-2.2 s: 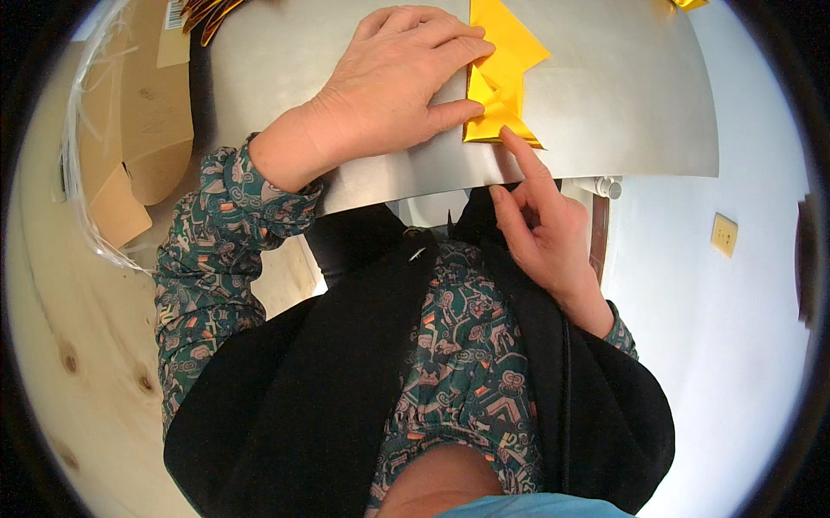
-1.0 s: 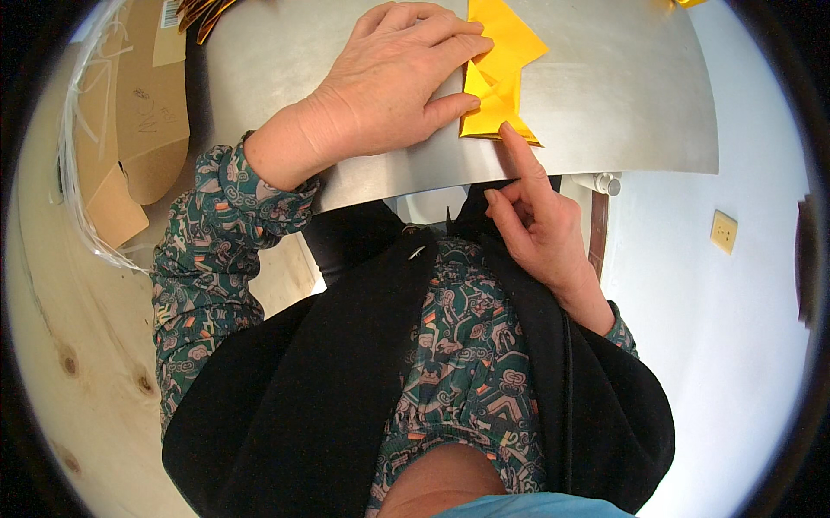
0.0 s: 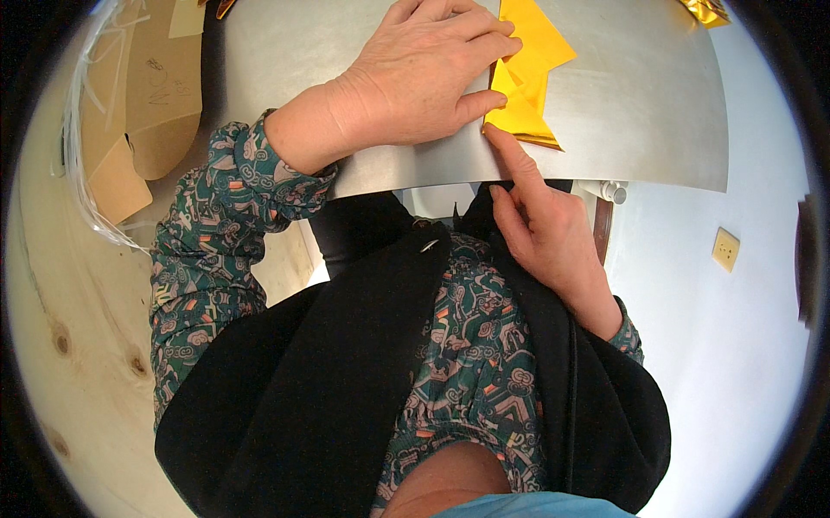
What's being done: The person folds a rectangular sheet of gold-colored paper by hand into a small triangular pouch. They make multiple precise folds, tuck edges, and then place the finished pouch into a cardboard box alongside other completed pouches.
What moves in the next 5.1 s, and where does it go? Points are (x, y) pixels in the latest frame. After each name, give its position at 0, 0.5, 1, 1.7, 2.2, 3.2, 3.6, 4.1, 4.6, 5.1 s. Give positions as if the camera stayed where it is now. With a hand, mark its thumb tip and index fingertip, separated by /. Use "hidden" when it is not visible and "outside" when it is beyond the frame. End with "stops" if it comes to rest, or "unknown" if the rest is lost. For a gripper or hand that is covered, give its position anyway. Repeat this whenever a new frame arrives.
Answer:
folded gold foil paper: (527, 71) (526, 70) (525, 69) (524, 71) (513, 65) (502, 41) (496, 10) outside outside outside
right hand: (498, 197)/(495, 128) (514, 199)/(499, 134) (493, 224)/(491, 150) (508, 202)/(494, 148) (521, 138)/(539, 102) (497, 105)/(512, 81) (500, 87)/(511, 70) (502, 62)/(514, 70) (495, 55)/(511, 68) (503, 58)/(512, 78)

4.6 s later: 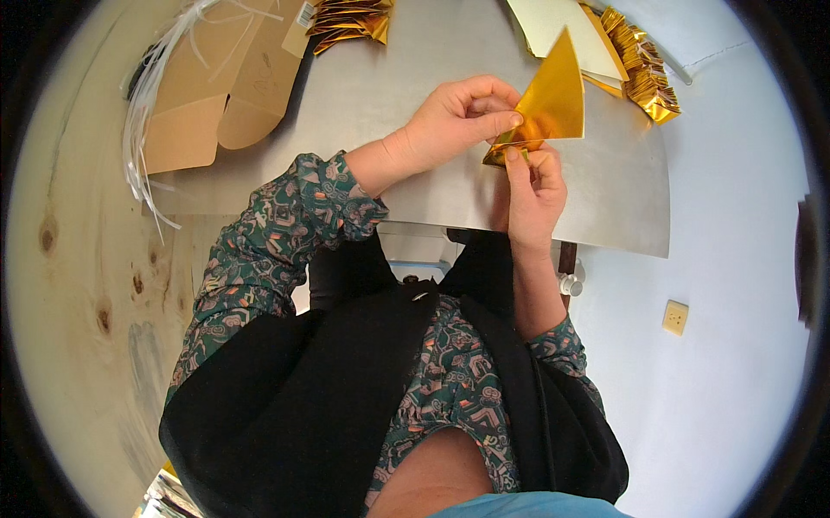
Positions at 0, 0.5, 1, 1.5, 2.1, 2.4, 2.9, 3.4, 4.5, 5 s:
folded gold foil paper: (542, 114) (531, 102) (568, 132) (542, 164) (532, 167) (530, 173) (526, 177) (523, 176) (537, 174) (544, 175)
left hand: (515, 119)/(523, 106) (498, 96)/(510, 99) (519, 153)/(543, 115) (487, 157)/(513, 138) (512, 155)/(517, 151) (511, 151)/(510, 148) (517, 152)/(508, 156) (515, 145)/(476, 152) (518, 147)/(496, 164) (513, 158)/(497, 167)
right hand: (509, 154)/(518, 166) (514, 157)/(517, 173) (516, 155)/(514, 154) (648, 194)/(656, 176) (544, 174)/(544, 154) (542, 166)/(538, 153) (535, 162)/(535, 155) (530, 162)/(526, 150) (542, 152)/(542, 154) (549, 153)/(549, 155)

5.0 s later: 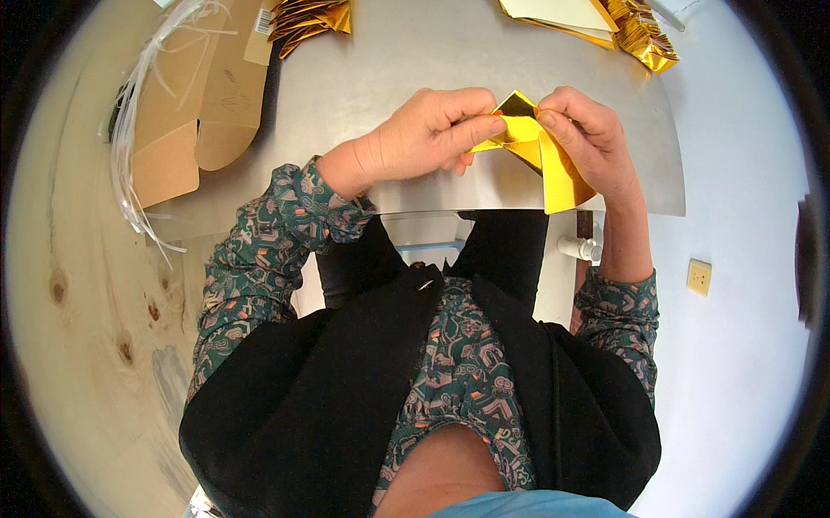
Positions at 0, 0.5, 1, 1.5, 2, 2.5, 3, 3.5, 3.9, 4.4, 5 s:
folded gold foil paper: (538, 142) (515, 152) (509, 142) (476, 45) (471, 44) (481, 68) (471, 57) (465, 50) (492, 37) (482, 29) (467, 37)
left hand: (501, 128)/(487, 141) (494, 117)/(488, 127) (492, 128)/(489, 123) (490, 79)/(503, 81) (455, 45)/(466, 56) (470, 66)/(473, 71) (467, 62)/(472, 76) (463, 61)/(471, 71) (461, 64)/(460, 46) (465, 71)/(463, 66) (465, 75)/(462, 86)
right hand: (540, 118)/(541, 120) (510, 129)/(517, 131) (518, 132)/(518, 129) (501, 72)/(506, 62) (542, 41)/(532, 25) (486, 71)/(484, 71) (491, 72)/(484, 66) (505, 88)/(494, 63) (516, 78)/(509, 60) (513, 76)/(504, 64) (507, 74)/(500, 66)

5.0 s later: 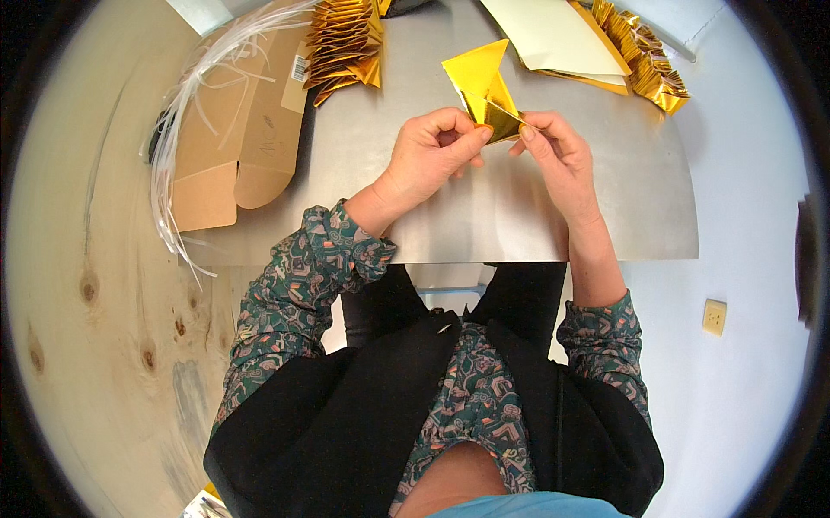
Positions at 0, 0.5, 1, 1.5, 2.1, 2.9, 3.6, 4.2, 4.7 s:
folded gold foil paper: (485, 96) (488, 105) (487, 105) (492, 107) (489, 109) (487, 113) (488, 121) (484, 113) (487, 120)
left hand: (484, 134)/(480, 144) (486, 136)/(478, 128) (483, 130)/(491, 121) (480, 121)/(493, 116) (481, 124)/(489, 125) (481, 127)/(494, 121) (477, 128)/(487, 131) (478, 124)/(483, 127) (479, 131)/(486, 135)
right hand: (521, 132)/(515, 124) (521, 131)/(524, 106) (527, 126)/(520, 123) (531, 123)/(523, 122) (535, 121)/(523, 118) (521, 125)/(515, 120) (523, 125)/(516, 125) (506, 133)/(505, 135) (507, 138)/(506, 139)

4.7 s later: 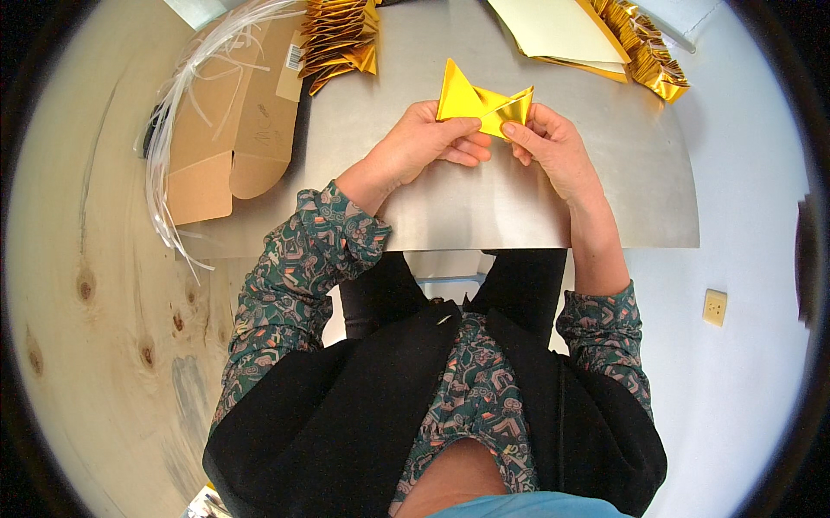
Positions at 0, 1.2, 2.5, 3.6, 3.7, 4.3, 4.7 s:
left hand: (476, 118)/(483, 122) (482, 118)/(485, 123) (489, 131)/(491, 133) stops
right hand: (505, 124)/(504, 125) (517, 118)/(504, 111) (526, 105)/(516, 104) (522, 118)/(515, 117) (523, 118)/(516, 118) (524, 128)/(519, 126) (531, 125)/(522, 120)

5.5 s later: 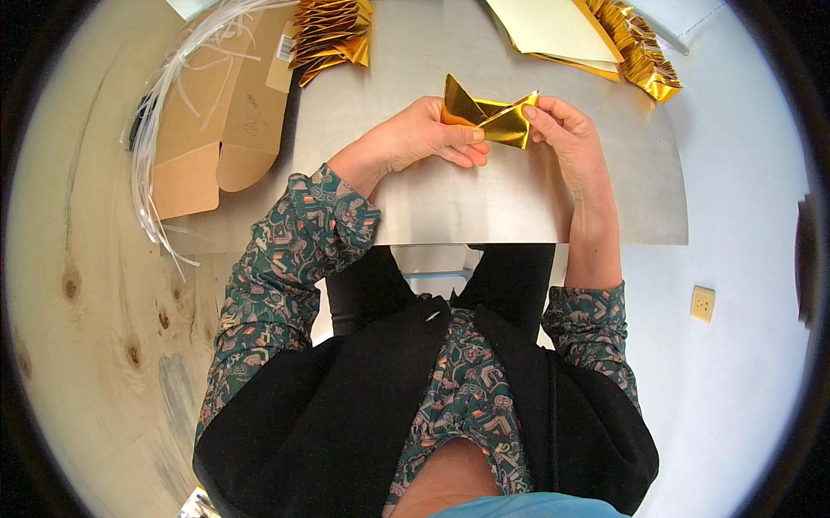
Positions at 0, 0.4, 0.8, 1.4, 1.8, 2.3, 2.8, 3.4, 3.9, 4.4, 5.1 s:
right hand: (526, 111)/(520, 108) (530, 105)/(524, 110) (536, 100)/(524, 108) (525, 114)/(518, 112) (517, 125)/(512, 120) (517, 127)/(514, 123) (520, 128)/(512, 119) (527, 118)/(516, 113) (529, 111)/(522, 109) (536, 105)/(527, 108) (528, 119)/(523, 119)

